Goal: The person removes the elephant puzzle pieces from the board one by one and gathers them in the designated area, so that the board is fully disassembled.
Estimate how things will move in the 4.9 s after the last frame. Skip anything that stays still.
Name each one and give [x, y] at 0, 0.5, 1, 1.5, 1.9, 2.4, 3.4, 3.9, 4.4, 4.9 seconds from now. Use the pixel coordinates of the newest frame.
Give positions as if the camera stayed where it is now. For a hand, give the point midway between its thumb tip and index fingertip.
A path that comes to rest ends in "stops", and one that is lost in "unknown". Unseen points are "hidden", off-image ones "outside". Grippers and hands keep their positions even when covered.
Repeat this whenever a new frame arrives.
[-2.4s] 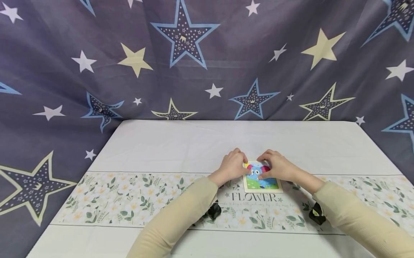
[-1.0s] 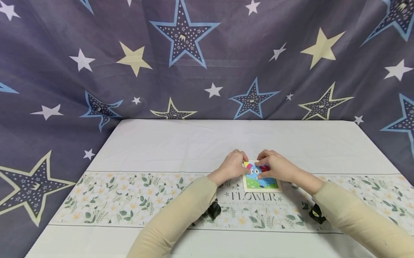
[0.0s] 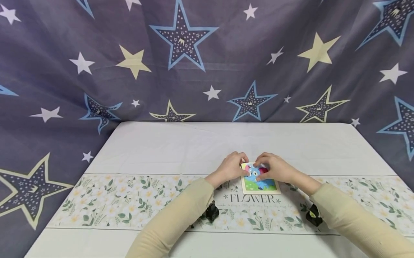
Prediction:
yellow puzzle piece with pink ear: [246, 168] [246, 166] [247, 166] [243, 163] [234, 162] [223, 161] [208, 160] [201, 158] [194, 159] [189, 161]
left hand: [245, 168] [244, 166] [245, 165] [240, 162] [231, 160] [220, 158] [206, 157] [199, 155] [192, 155] [186, 157]

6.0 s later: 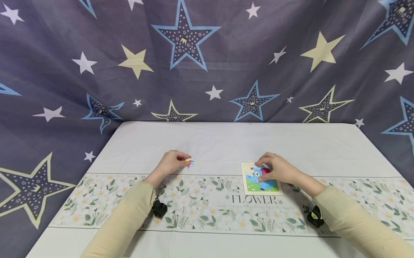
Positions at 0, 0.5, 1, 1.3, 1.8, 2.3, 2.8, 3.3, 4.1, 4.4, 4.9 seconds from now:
left hand: [186, 159] [186, 159] [197, 157] [207, 160] [219, 162] [236, 169] [248, 176] stops

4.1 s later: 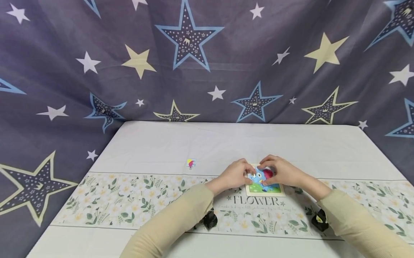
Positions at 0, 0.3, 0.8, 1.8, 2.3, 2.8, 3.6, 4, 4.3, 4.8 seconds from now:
blue puzzle piece with elephant trunk: [254, 177] [253, 177] [253, 176] [254, 176] [244, 173] [230, 172] [211, 172] [202, 172] [197, 173] [190, 176]
left hand: [250, 177] [250, 177] [250, 176] [248, 171] [239, 168] [225, 167] [206, 167] [197, 167] [192, 168] [185, 171]

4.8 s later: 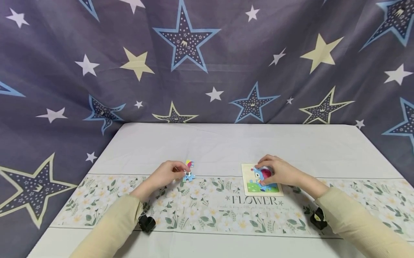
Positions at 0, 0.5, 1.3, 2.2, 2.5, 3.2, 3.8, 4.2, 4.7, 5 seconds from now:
left hand: [184, 172] [184, 172] [185, 173] [194, 168] [207, 168] [230, 175] [248, 182] stops

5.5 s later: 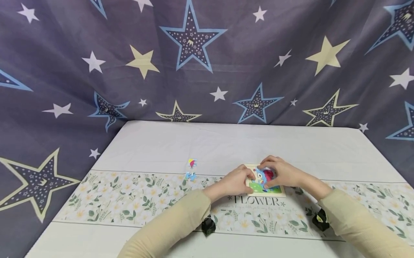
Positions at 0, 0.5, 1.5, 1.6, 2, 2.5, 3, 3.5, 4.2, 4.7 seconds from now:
green grass puzzle piece: [256, 186] [257, 186] [254, 185] [252, 184] [242, 184] [227, 183] [210, 185] [192, 185] [187, 193] [187, 192]
left hand: [250, 185] [250, 185] [248, 178] [246, 177] [236, 177] [222, 177] [206, 178] [188, 177] [184, 186] [183, 185]

